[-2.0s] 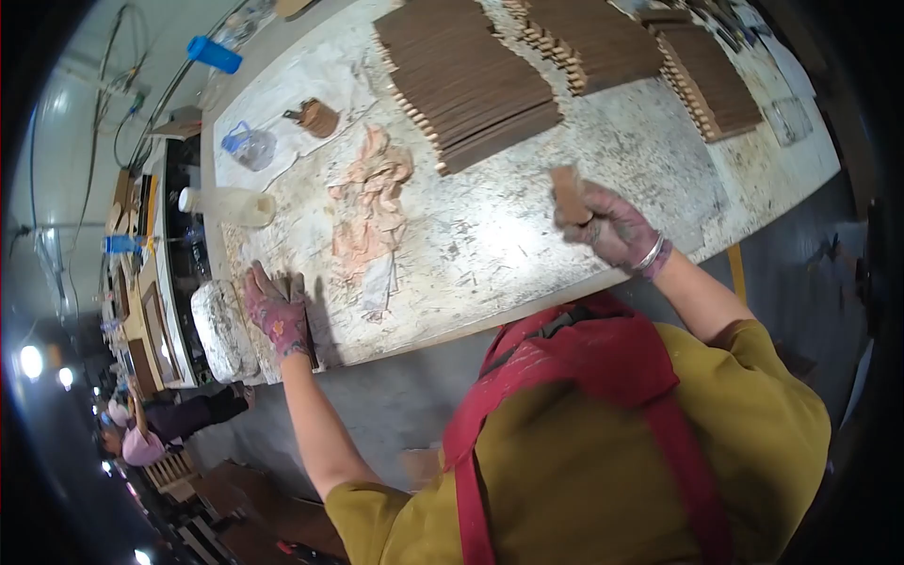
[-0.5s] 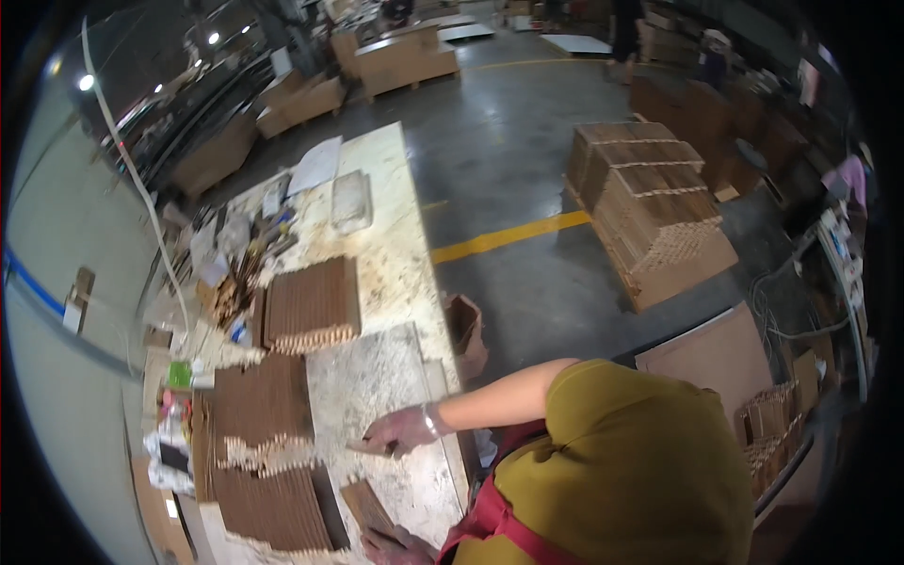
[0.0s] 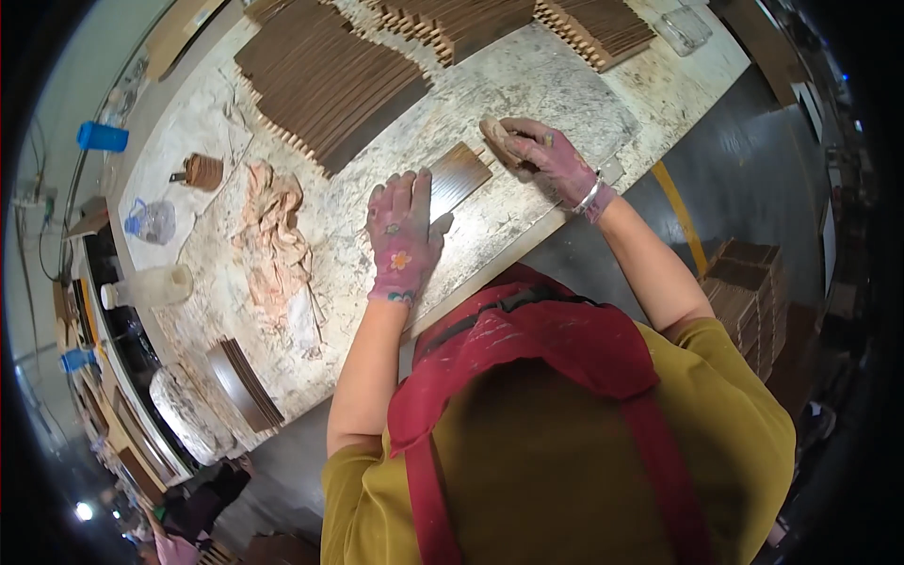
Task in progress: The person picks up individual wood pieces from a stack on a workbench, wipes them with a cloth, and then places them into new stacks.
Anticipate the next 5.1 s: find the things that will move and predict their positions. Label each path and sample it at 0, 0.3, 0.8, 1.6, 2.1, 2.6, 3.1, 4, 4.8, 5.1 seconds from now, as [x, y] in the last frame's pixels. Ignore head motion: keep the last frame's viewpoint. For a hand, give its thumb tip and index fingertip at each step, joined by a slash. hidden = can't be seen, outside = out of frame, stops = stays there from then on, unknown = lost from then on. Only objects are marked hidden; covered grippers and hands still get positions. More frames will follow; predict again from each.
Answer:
small sanding block: [499, 140] [478, 141] [501, 188] [526, 138] [384, 242] [492, 93] [455, 129] [411, 165] [361, 170] [427, 120]
brown wood slat with dowels: [441, 189] [442, 187] [427, 196] [431, 199] [431, 208] [431, 189] [420, 185] [407, 202] [401, 203] [403, 196]
left hand: [444, 216]/[426, 173] [446, 212]/[429, 170] [423, 191]/[423, 161] [433, 192]/[434, 163] [505, 229]/[484, 194] [435, 203]/[426, 172] [433, 205]/[422, 164] [479, 222]/[452, 185] [474, 227]/[454, 197] [379, 229]/[358, 194]
right hand: [507, 140]/[498, 129] [479, 140]/[479, 129] [513, 210]/[500, 172] [547, 152]/[529, 121] [402, 238]/[387, 241] [500, 93]/[489, 76] [458, 132]/[455, 113] [410, 178]/[405, 164] [378, 177]/[362, 158] [431, 116]/[423, 107]

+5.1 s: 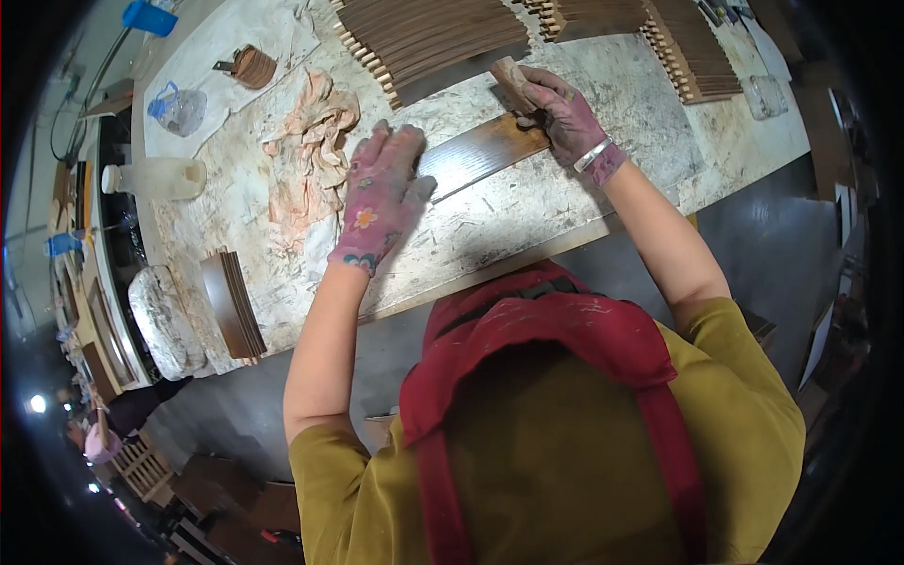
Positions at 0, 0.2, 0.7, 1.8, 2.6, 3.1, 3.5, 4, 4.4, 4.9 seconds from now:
small sanding block: [513, 86] [515, 80] [510, 82] [553, 70] [577, 119] [608, 115] [606, 107] [569, 125] [537, 103] [548, 119]
brown wood slat with dowels: [475, 154] [486, 150] [488, 149] [489, 150] [223, 297] [218, 314] stops
brown wood slat with dowels: hidden hidden hidden hidden [471, 69] [465, 72] [485, 99] [489, 148] [496, 145] [479, 150]
left hand: [430, 180]/[418, 137] [438, 182]/[436, 135] [513, 149]/[497, 98] [489, 178]/[476, 130] [248, 305]/[206, 293] [482, 111]/[457, 52] [499, 127]/[484, 84] [495, 174]/[492, 128] [494, 173]/[493, 127] [530, 201]/[528, 153]
right hand: [522, 84]/[511, 72] [529, 79]/[514, 74] [527, 81]/[508, 75] [565, 67]/[555, 58] [589, 121]/[580, 107] [622, 121]/[609, 109] [614, 119]/[605, 104] [585, 122]/[576, 114] [545, 109]/[543, 95] [558, 140]/[551, 111]

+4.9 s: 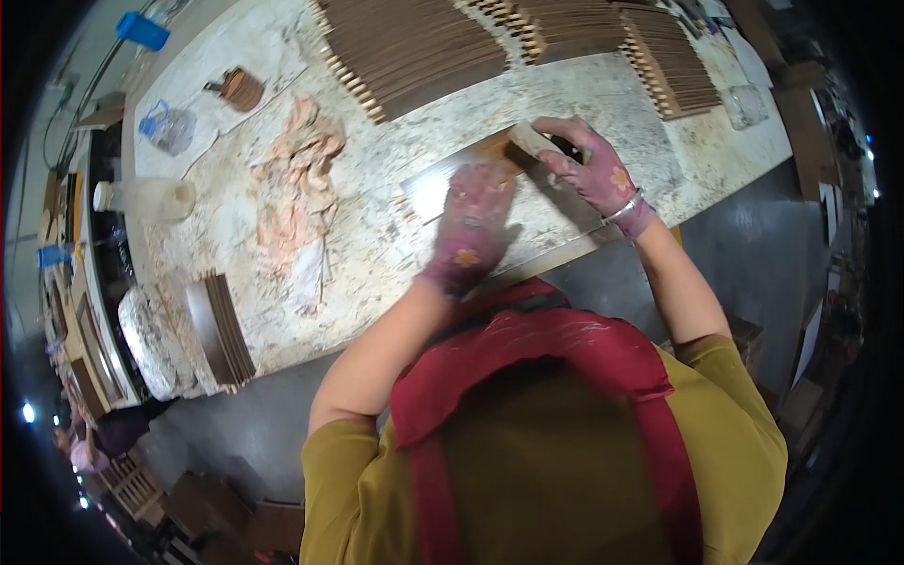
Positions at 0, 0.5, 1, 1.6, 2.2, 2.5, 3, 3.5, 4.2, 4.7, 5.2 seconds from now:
small sanding block: [531, 143] [404, 185] [434, 162] [563, 125] [515, 124] [503, 128] [499, 183] [509, 180] [538, 143] [524, 143] [524, 143]
left hand: [514, 223]/[511, 176] [529, 231]/[516, 188] [524, 225]/[517, 187] [469, 208]/[449, 157] [454, 202]/[448, 151] [456, 205]/[451, 154] [443, 185]/[451, 143] [448, 183]/[456, 141] [461, 214]/[456, 158] stops
right hand: [541, 163]/[533, 135] [425, 181]/[400, 181] [442, 170]/[432, 153] [575, 133]/[568, 113] [522, 127]/[521, 111] [507, 134]/[511, 115] [508, 208]/[500, 173] [528, 196]/[513, 178] [542, 154]/[535, 127] [532, 154]/[527, 129] [524, 153]/[526, 133]

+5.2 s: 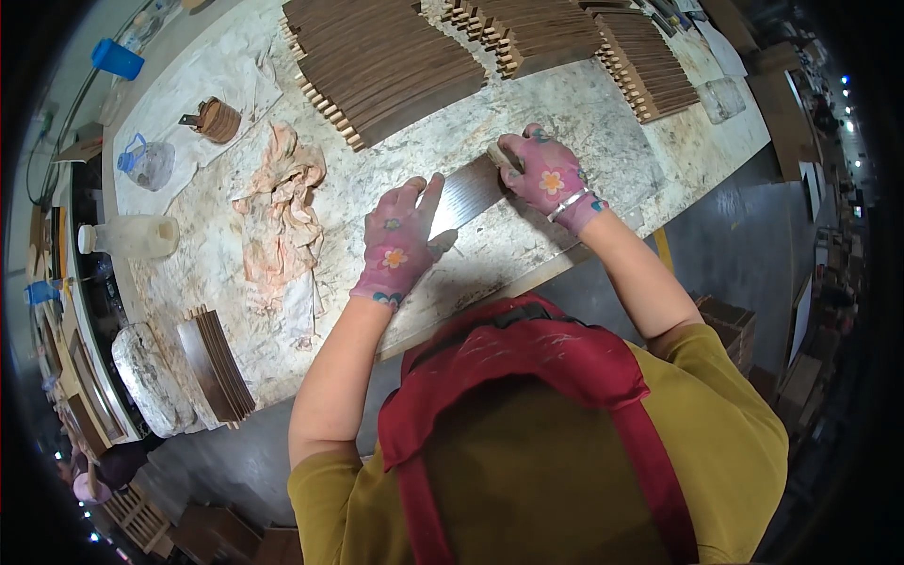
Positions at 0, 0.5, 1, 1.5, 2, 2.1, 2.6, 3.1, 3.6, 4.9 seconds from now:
small sanding block: [504, 160] [506, 159] [508, 161] [536, 134] [519, 134] [529, 125] [534, 122] [531, 117] [369, 246] [532, 143]
brown wood slat with dowels: [455, 201] [457, 199] [454, 201] [467, 210] [479, 216] [478, 213] [467, 219] [460, 218] [440, 222] [441, 220]
left hand: [447, 235]/[437, 180] [447, 234]/[437, 179] [449, 235]/[436, 179] [479, 240]/[468, 181] [481, 253]/[476, 180] [482, 251]/[478, 180] [478, 255]/[477, 185] [470, 250]/[474, 187] [465, 229]/[465, 205] [436, 258]/[403, 203]
right hand: [505, 169]/[505, 149] [508, 172]/[509, 150] [513, 166]/[511, 146] [546, 146]/[535, 114] [535, 158]/[520, 117] [546, 159]/[526, 114] [549, 154]/[534, 113] [548, 142]/[532, 104] [402, 251]/[377, 241] [544, 144]/[533, 127]

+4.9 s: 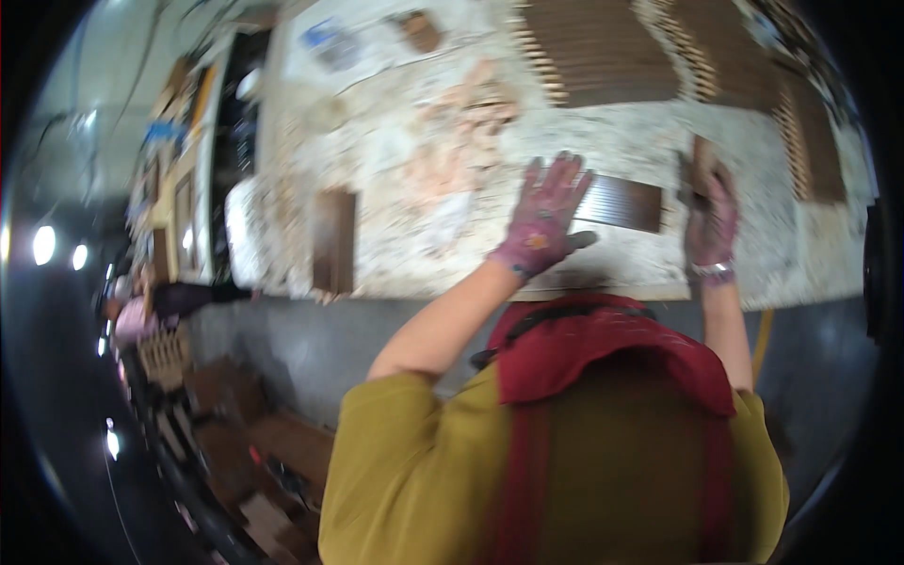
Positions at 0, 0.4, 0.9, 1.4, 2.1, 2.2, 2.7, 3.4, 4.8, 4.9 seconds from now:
small sanding block: [702, 167] [701, 154] [635, 150] [605, 143] [622, 118] [596, 94] [591, 58] [638, 132] [504, 190] [504, 186]
brown wood slat with dowels: [328, 242] [328, 242] [326, 233] [314, 234] [478, 229] [522, 232] [538, 240] [316, 244] [301, 258] [301, 241]
left hand: [587, 234]/[577, 171] [529, 216]/[524, 181] [353, 236]/[306, 220] [319, 229]/[313, 202] [495, 221]/[505, 193] [544, 230]/[545, 196] [559, 238]/[553, 195] [341, 242]/[300, 222] [319, 255]/[280, 247] [321, 237]/[284, 227]
right hand: [712, 172]/[706, 153] [718, 168]/[708, 148] [661, 157]/[643, 138] [622, 146]/[609, 126] [643, 125]/[620, 104] [615, 104]/[591, 83] [609, 75]/[592, 51] [652, 138]/[645, 116] [523, 185]/[503, 159] [480, 161]/[461, 119]

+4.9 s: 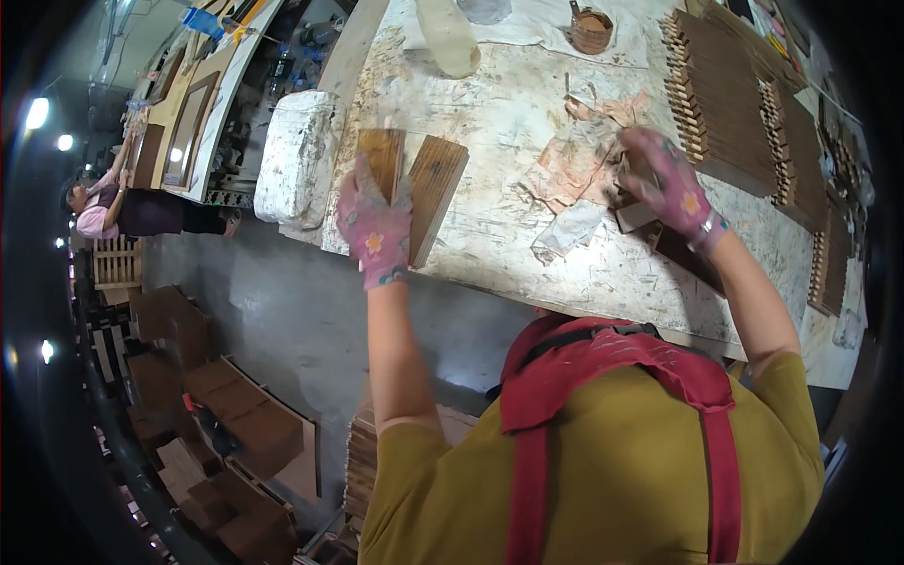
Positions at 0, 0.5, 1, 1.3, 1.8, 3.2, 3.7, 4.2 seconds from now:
small sanding block: [636, 216] [636, 216] [636, 216] [636, 216] [629, 213] [738, 238] [726, 246] [684, 222]
brown wood slat with dowels: [377, 181] [394, 173] [396, 173] [395, 172] [428, 188] [420, 196] stops
brown wood slat with dowels: [685, 256] [685, 256] [685, 256] [685, 256] [685, 256] [575, 249] [573, 238] [568, 247]
crumpled peach and white cloth: [586, 162] [488, 150] [492, 143] [510, 146] [561, 106] stops
left hand: [403, 185]/[360, 157] [425, 177]/[386, 144] [429, 171]/[390, 143] [426, 172]/[388, 142] [447, 201]/[414, 153] [580, 237]/[593, 225] [584, 265]/[561, 202] [379, 221]/[367, 197]
right hand: [623, 182]/[621, 136] [490, 124]/[478, 114] [470, 126]/[462, 114] [511, 112]/[502, 113] [631, 223]/[623, 186] [758, 233]/[742, 211] [742, 238]/[727, 220] [695, 206]/[674, 192]

